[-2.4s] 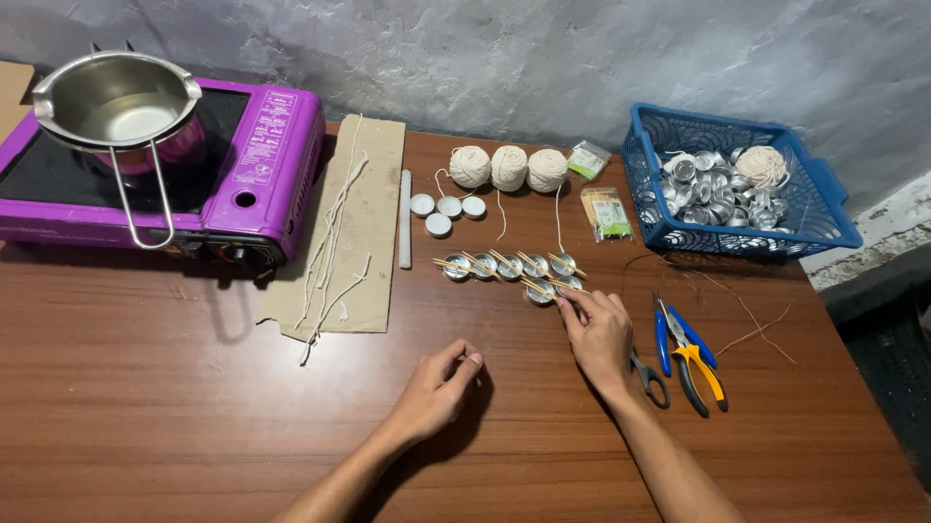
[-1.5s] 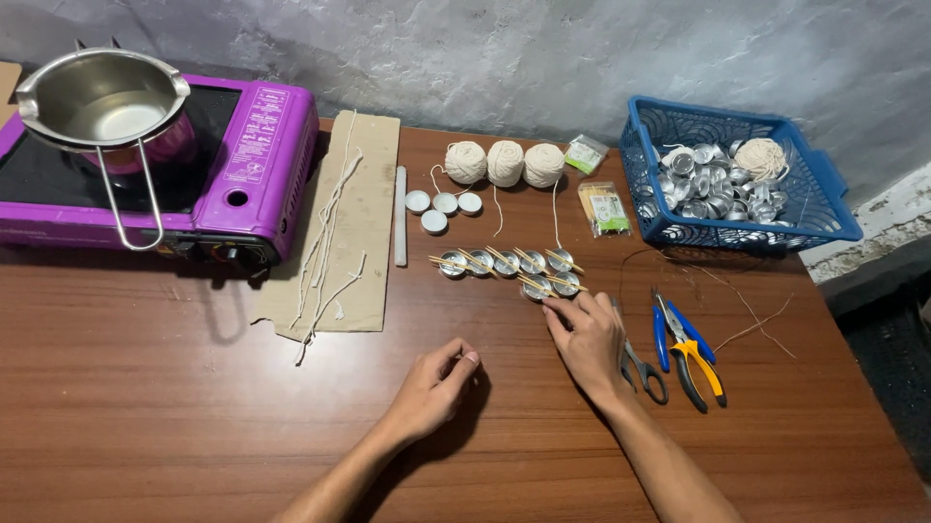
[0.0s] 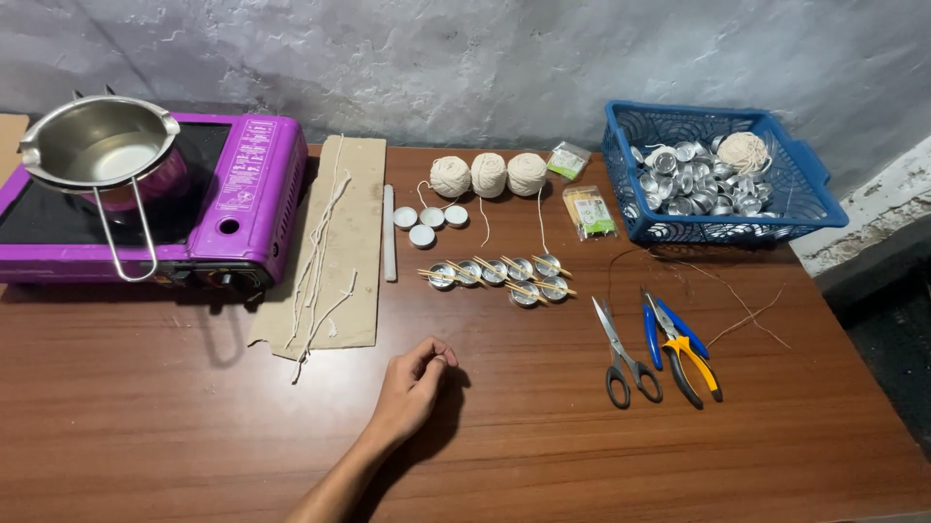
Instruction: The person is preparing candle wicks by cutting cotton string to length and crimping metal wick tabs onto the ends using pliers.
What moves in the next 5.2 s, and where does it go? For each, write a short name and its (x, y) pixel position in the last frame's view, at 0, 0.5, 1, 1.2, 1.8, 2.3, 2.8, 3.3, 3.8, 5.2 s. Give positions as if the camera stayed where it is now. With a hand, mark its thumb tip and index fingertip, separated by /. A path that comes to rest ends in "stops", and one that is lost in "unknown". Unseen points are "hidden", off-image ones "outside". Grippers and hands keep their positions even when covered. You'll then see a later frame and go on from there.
black-handled scissors: (623, 357) (623, 357) (623, 357) (623, 357) (621, 357) (634, 367) (667, 402) (568, 433) (523, 435) (522, 426)
length of white cotton string: (317, 323) (317, 323) (317, 323) (317, 323) (317, 323) (317, 323) (351, 295) (442, 393) (469, 414) (462, 402)
left hand: (438, 360)/(450, 368) (441, 359)/(454, 369) (442, 360)/(455, 370) (442, 360)/(455, 369) (442, 347)/(449, 370) (358, 305)/(352, 296) (346, 290)/(341, 289) (457, 355)/(454, 355) (497, 386)/(492, 393) (497, 390)/(482, 399)

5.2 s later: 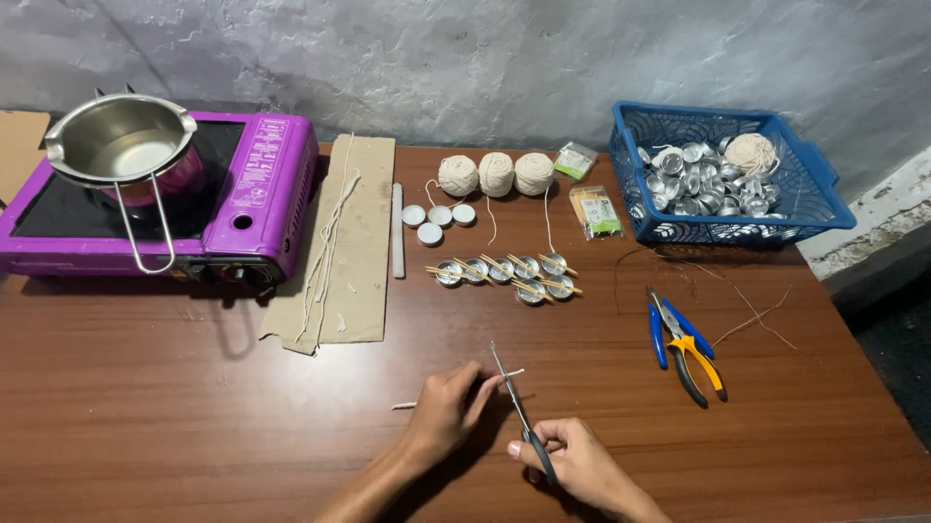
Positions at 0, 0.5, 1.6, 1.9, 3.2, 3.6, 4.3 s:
black-handled scissors: (522, 418) (523, 422) (527, 416) (529, 415) (633, 331) (619, 330) (619, 330)
length of white cotton string: (463, 388) (461, 389) (413, 400) (400, 396) (306, 349) (311, 335) (311, 335)
left hand: (498, 383)/(484, 391) (499, 383)/(493, 390) (502, 377)/(496, 387) (484, 365)/(484, 362) (385, 309)/(383, 304) (395, 315)/(393, 312) (397, 316)/(396, 316)
right hand: (507, 446)/(537, 465) (507, 446)/(539, 466) (508, 439)/(539, 468) (515, 443)/(543, 455) (628, 350)/(647, 338) (578, 336)/(579, 330) (539, 329)/(538, 321)

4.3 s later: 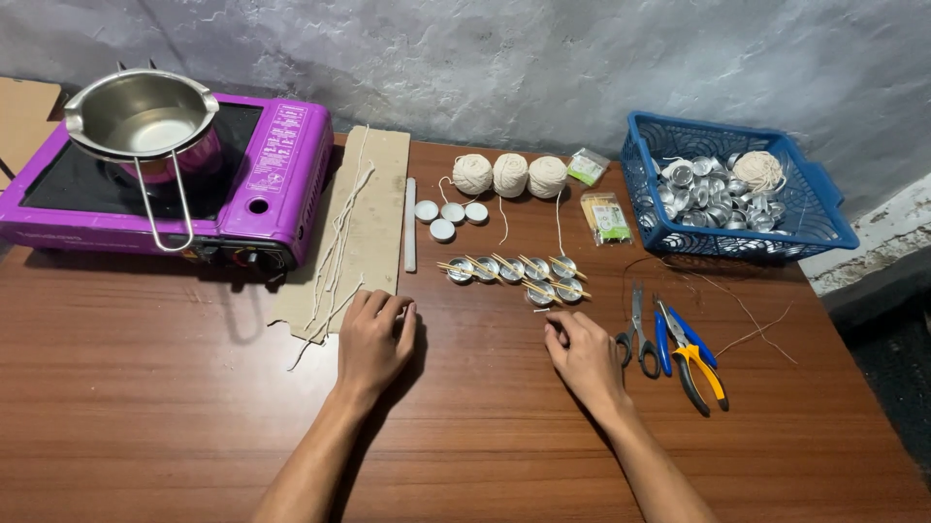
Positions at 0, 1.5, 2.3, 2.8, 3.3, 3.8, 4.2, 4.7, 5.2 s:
short white wick piece: (541, 311) (541, 365) stops
right hand: (548, 329)/(547, 321) (544, 365)/(550, 370) (542, 366)/(544, 370) (630, 268)/(623, 254) (625, 248)/(621, 236) (619, 235)/(619, 238) (610, 236)/(614, 241) (621, 246)/(629, 257) (617, 236)/(623, 242)

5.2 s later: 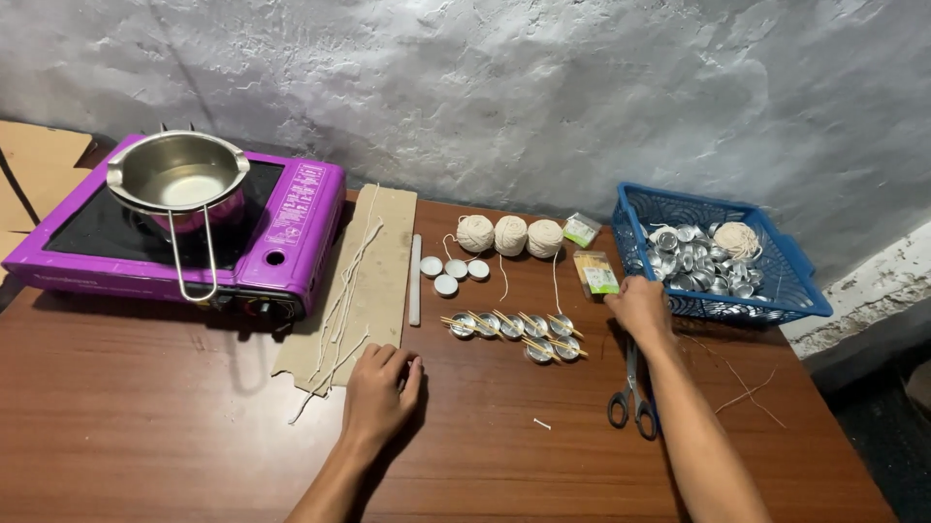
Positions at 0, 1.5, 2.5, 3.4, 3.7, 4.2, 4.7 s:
pair of wooden toothpicks: hidden (514, 430) (511, 424) (505, 416) (500, 406) (503, 415) (504, 419)
left hand: (417, 364)/(415, 364) (495, 430)/(499, 421) (492, 427)/(499, 431) (485, 418)/(488, 427) (478, 409)/(481, 417) (481, 418)/(481, 426) (482, 420)/(482, 429)
right hand: (610, 300)/(616, 306) (531, 434)/(537, 436) (527, 420)/(533, 427) (528, 412)/(526, 416) (548, 437)/(552, 426) (543, 422)/(546, 422) (534, 423)/(534, 421)

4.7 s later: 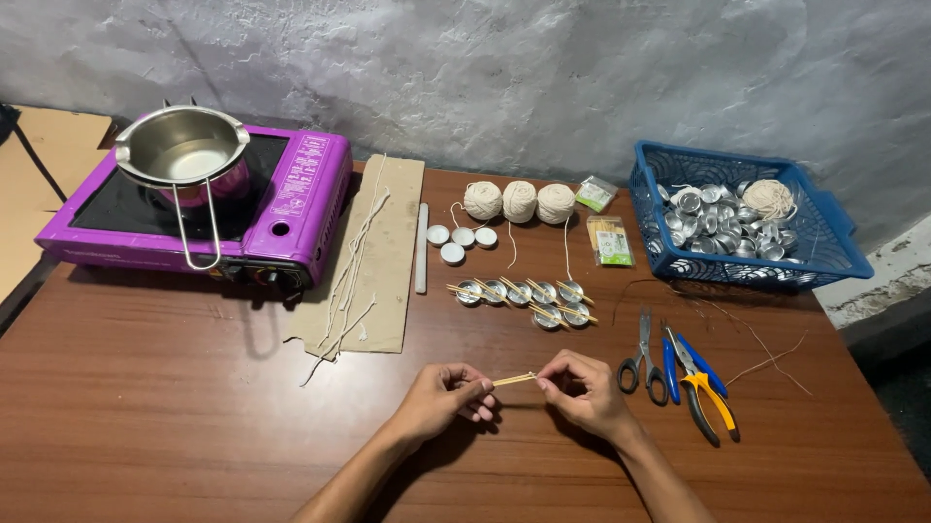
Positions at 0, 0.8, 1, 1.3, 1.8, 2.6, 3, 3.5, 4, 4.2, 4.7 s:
short white wick piece: (534, 376) (517, 372) (512, 371) hidden hidden (512, 386) (509, 392) (511, 395) (509, 393) (510, 392) (512, 405)
pair of wooden toothpicks: (511, 381) (508, 377) (507, 376) (503, 386) (502, 391) (511, 387) (509, 393) (509, 396) (509, 395) (510, 393) (512, 405)
left hand: (489, 382)/(490, 390) (489, 380)/(487, 388) (487, 380)/(487, 388) (488, 385)/(491, 393) (486, 389)/(488, 398) (508, 402)/(506, 374) (498, 405)/(503, 398) (500, 409)/(498, 403) (497, 409)/(501, 399) (497, 409)/(503, 399) (506, 411)/(492, 413)
right hand: (539, 384)/(540, 382) (519, 381)/(520, 379) (524, 389)/(524, 361) (521, 391)/(511, 374) (518, 396)/(508, 383) (520, 396)/(511, 381) (518, 399)/(509, 386) (524, 403)/(513, 390) (525, 396)/(516, 391) (531, 393)/(518, 389) (515, 411)/(531, 406)

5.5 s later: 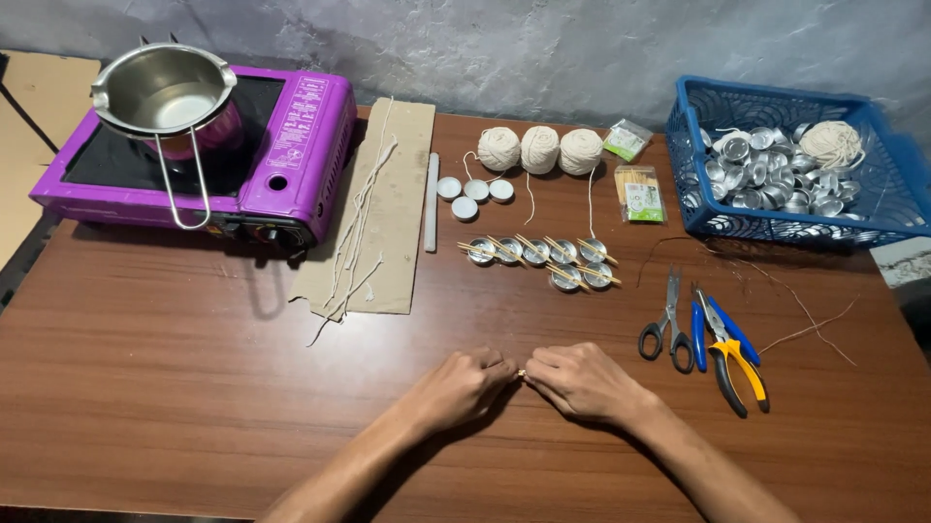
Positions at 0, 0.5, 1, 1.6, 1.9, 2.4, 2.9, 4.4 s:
short white wick piece: (521, 373) (523, 370) (520, 369) (524, 369) (524, 372) (524, 372) (521, 359) (501, 339)
pair of wooden toothpicks: (521, 373) (523, 370) (520, 369) (524, 370) (524, 372) (524, 372) (527, 358) (506, 338)
left hand: (517, 377)/(505, 381) (517, 376)/(501, 380) (517, 376)/(501, 382) (522, 384)/(508, 378) (523, 379)/(520, 384) (520, 379)/(507, 387) (519, 368)/(510, 378) (496, 352)/(496, 356)
right hand: (528, 378)/(542, 380) (526, 375)/(544, 377) (527, 378)/(539, 378) (530, 375)/(552, 384) (533, 379)/(548, 384) (531, 379)/(543, 384) (541, 367)/(542, 350) (675, 335)/(658, 313)

